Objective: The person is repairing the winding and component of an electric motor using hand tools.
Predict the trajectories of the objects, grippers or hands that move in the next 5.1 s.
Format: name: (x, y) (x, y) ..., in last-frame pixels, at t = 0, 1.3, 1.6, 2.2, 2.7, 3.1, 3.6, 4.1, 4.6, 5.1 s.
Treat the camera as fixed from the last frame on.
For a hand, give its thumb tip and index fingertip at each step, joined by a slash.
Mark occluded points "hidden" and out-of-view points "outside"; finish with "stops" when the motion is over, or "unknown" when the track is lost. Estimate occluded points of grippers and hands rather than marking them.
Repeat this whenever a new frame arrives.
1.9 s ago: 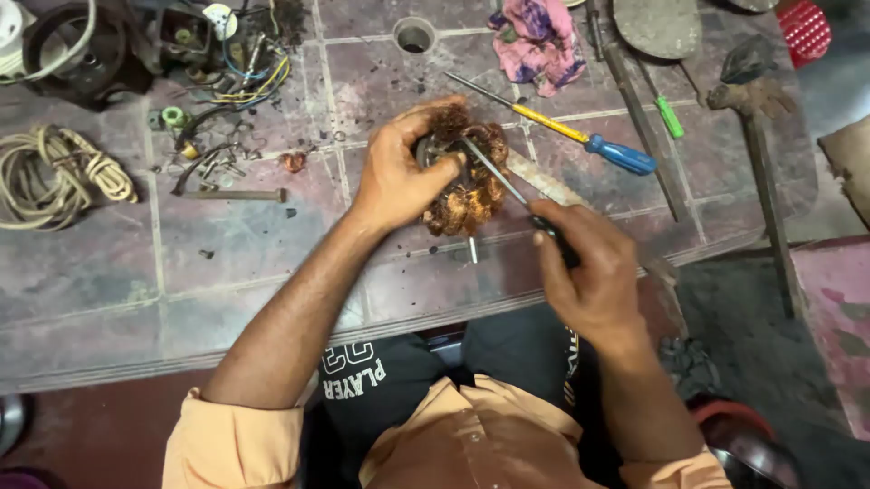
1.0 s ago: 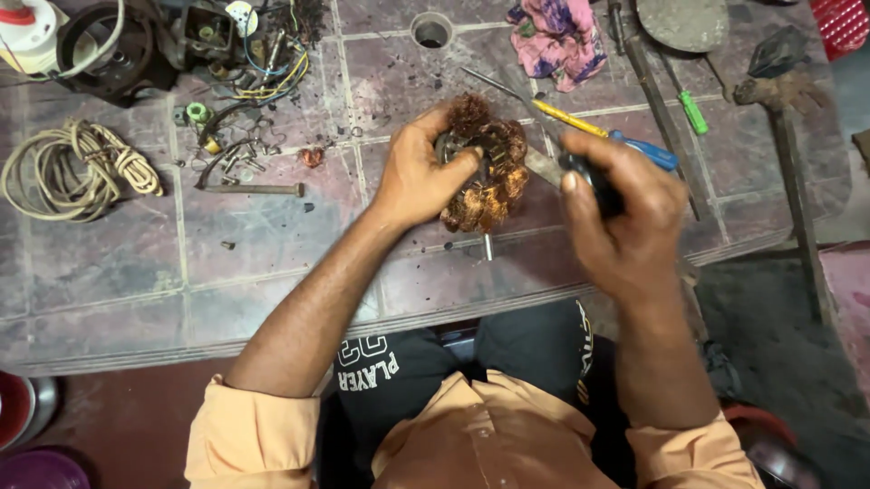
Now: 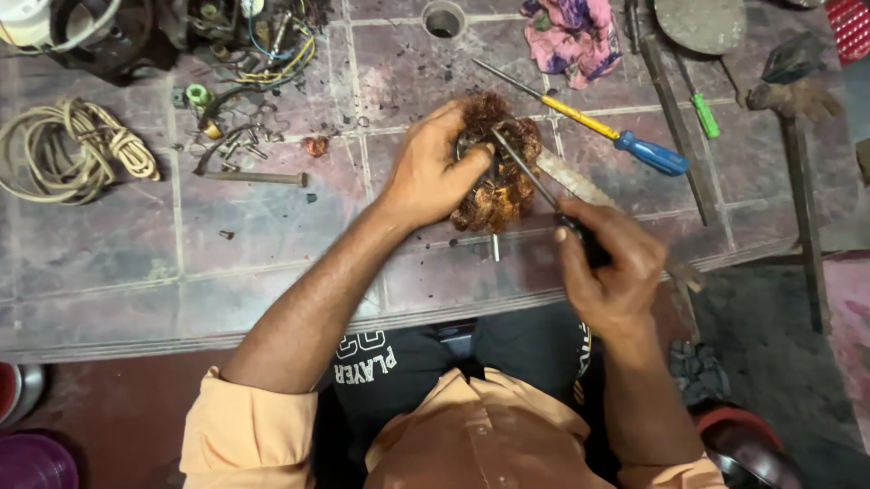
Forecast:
electric motor with copper windings: (493, 170) (491, 167) (496, 170) (498, 171) (496, 176) (502, 185) (502, 185) (502, 185) (515, 188) (512, 177)
black-handled screwdriver: (552, 201) (570, 191) (544, 188) (586, 178) (592, 169) (588, 184) (590, 189) (600, 187) (605, 183) (592, 198)
left hand: (480, 153)/(493, 118) (478, 150)/(488, 117) (481, 156)/(505, 115) (490, 138)/(491, 97) (481, 116)/(480, 94) (408, 88)/(403, 104) (355, 241)/(342, 202) (442, 165)/(431, 106) (505, 140)/(513, 115) (424, 189)/(455, 84)
right hand: (567, 221)/(571, 197) (584, 209)/(586, 181) (554, 210)/(555, 187) (591, 203)/(604, 173) (603, 192)/(606, 165) (593, 201)/(600, 177) (601, 200)/(608, 178) (609, 202)/(615, 181) (616, 201)/(621, 190) (544, 254)/(604, 201)

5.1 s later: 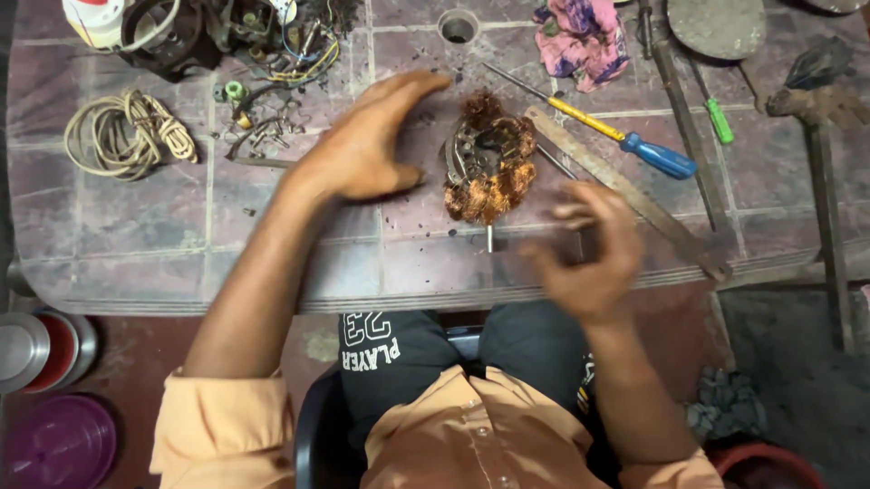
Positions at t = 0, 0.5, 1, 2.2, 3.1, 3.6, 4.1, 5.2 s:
electric motor with copper windings: (489, 160) (495, 148) (493, 133) (423, 115) (399, 103) (402, 101) (402, 97) (385, 93)
bundle of copper wire: hidden hidden hidden hidden (444, 111) (448, 114) (449, 109) (431, 142)
left hand: (416, 175)/(443, 76) (444, 185)/(452, 110) (454, 171)/(485, 101) (433, 161)/(433, 68) (405, 102)/(391, 49) (421, 86)/(379, 92) (424, 89)/(371, 92) (401, 102)/(350, 87)
right hand: (521, 236)/(576, 183) (546, 172)/(558, 131) (513, 192)/(559, 141) (454, 176)/(505, 76) (455, 132)/(443, 144) (451, 132)/(460, 151) (464, 119)/(479, 116) (452, 159)/(449, 193)

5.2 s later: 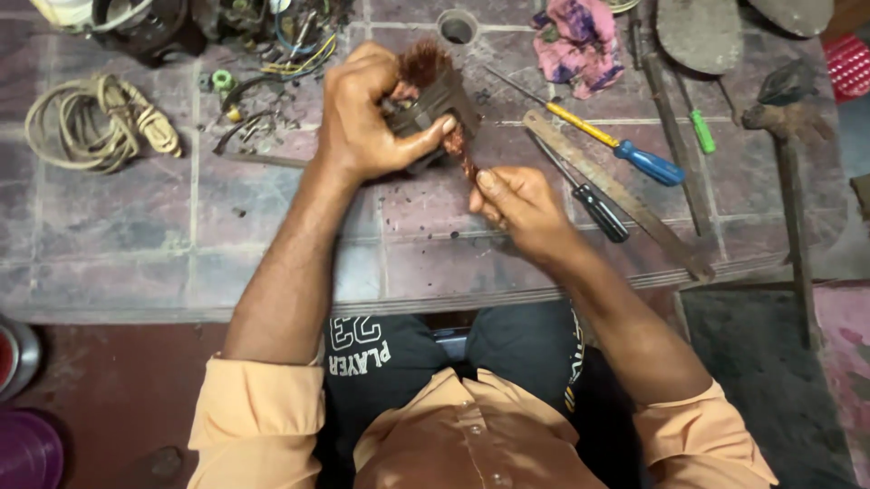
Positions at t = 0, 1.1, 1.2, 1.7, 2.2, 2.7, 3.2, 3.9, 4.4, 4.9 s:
electric motor with copper windings: (432, 111) (410, 91) (414, 92) (434, 95) (430, 77) (318, 45) (416, 75) (508, 107) (487, 114) (487, 114)
bundle of copper wire: (465, 160) (462, 137) (458, 140) (459, 171) (442, 137) (384, 278) (485, 163) (577, 137) (490, 168) (428, 160)
left hand: (446, 120)/(394, 102) (414, 76)/(358, 84) (421, 79)/(369, 82) (443, 127)/(404, 101) (457, 102)/(400, 72) outside/(287, 47) (436, 81)/(373, 73) (509, 190)/(509, 126) (474, 228)/(463, 190) (421, 148)/(435, 171)
right hand: (486, 178)/(479, 212) (485, 167)/(509, 190) (474, 185)/(483, 213) (481, 149)/(443, 164) (443, 146)/(438, 162) (420, 291)/(430, 283) (498, 205)/(492, 213) (548, 193)/(540, 182) (493, 217)/(485, 206) (537, 209)/(568, 150)

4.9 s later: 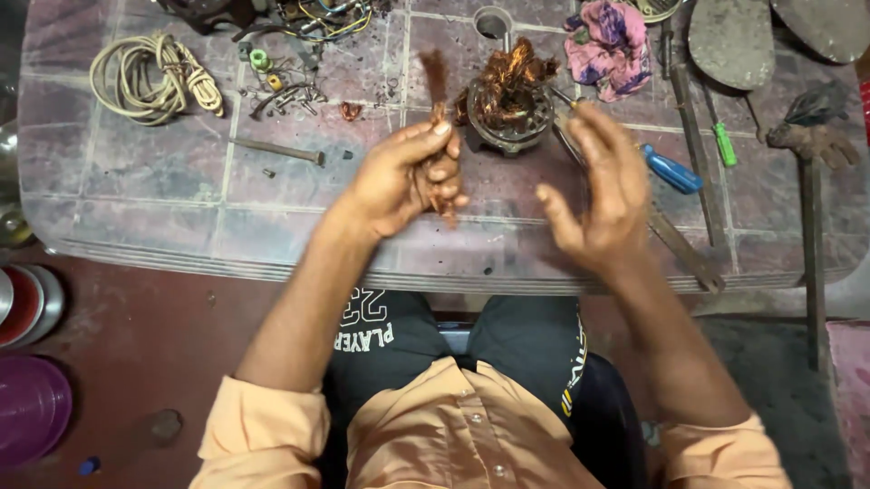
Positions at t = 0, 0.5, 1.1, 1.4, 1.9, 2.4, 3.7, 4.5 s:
bundle of copper wire: (440, 136) (498, 220) (528, 219) (516, 209) (499, 223) (519, 208) (503, 161) (522, 227)
left hand: (435, 124)/(446, 147) (516, 190)/(514, 235) (525, 230)/(486, 213) (513, 222)/(482, 209) (501, 191)/(498, 236) (508, 227)/(480, 225) (470, 157)/(482, 187) (525, 237)/(498, 229)
right hand: (538, 183)/(569, 128) (546, 195)/(533, 179) (542, 225)/(547, 234) (537, 222)/(540, 213) (528, 220)/(520, 191) (542, 216)/(557, 201) (538, 218)/(550, 167) (529, 248)/(535, 241)

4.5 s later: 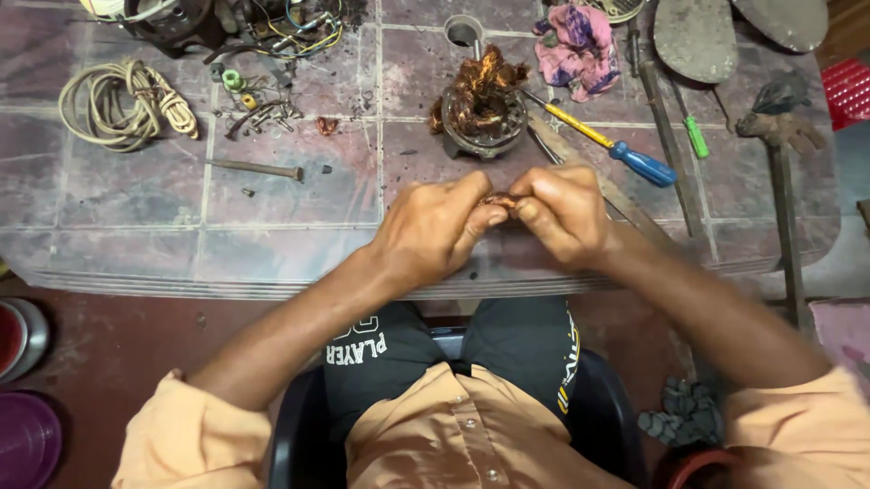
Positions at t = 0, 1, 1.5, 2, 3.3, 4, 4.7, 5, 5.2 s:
bundle of copper wire: (500, 201) (484, 189) (505, 208) (499, 191) (513, 198) (480, 182) (502, 174) (494, 153) (472, 130)
left hand: (503, 209)/(477, 204) (472, 159)/(499, 203) (499, 219)/(484, 226) (507, 199)/(480, 195) (521, 208)/(506, 215) (462, 130)/(504, 182) (508, 176)/(484, 175) (490, 159)/(473, 162) (444, 133)/(453, 164)
right hand: (508, 221)/(514, 215) (516, 164)/(506, 143) (509, 207)/(533, 194) (523, 175)/(508, 187) (506, 221)/(521, 207) (505, 175)/(507, 149) (516, 165)/(504, 176) (517, 144)/(502, 156) (511, 162)/(523, 111)

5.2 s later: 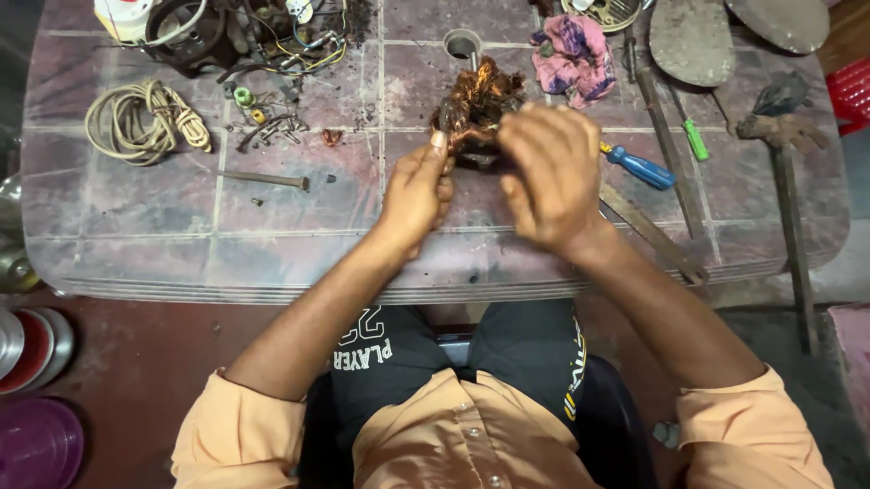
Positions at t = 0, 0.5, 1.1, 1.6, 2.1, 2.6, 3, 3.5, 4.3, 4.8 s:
bundle of copper wire: (465, 137) (487, 197) (484, 161) (481, 166) (501, 165) (501, 187) (490, 161) (470, 182) (495, 196) (469, 171)
left hand: (440, 141)/(449, 171) (479, 173)/(481, 202) (483, 154)/(479, 176) (441, 182)/(458, 199) (472, 205)/(484, 177) (461, 210)/(486, 165) (467, 195)/(474, 155) (445, 167)/(471, 183) (493, 219)/(483, 187) (477, 187)/(456, 191)
right hand: (501, 167)/(511, 118) (484, 201)/(513, 178) (500, 164)/(504, 184) (517, 170)/(517, 139) (539, 160)/(534, 153) (518, 184)/(510, 209) (504, 170)/(481, 178) (502, 194)/(489, 159) (516, 178)/(494, 228) (500, 162)/(489, 199)

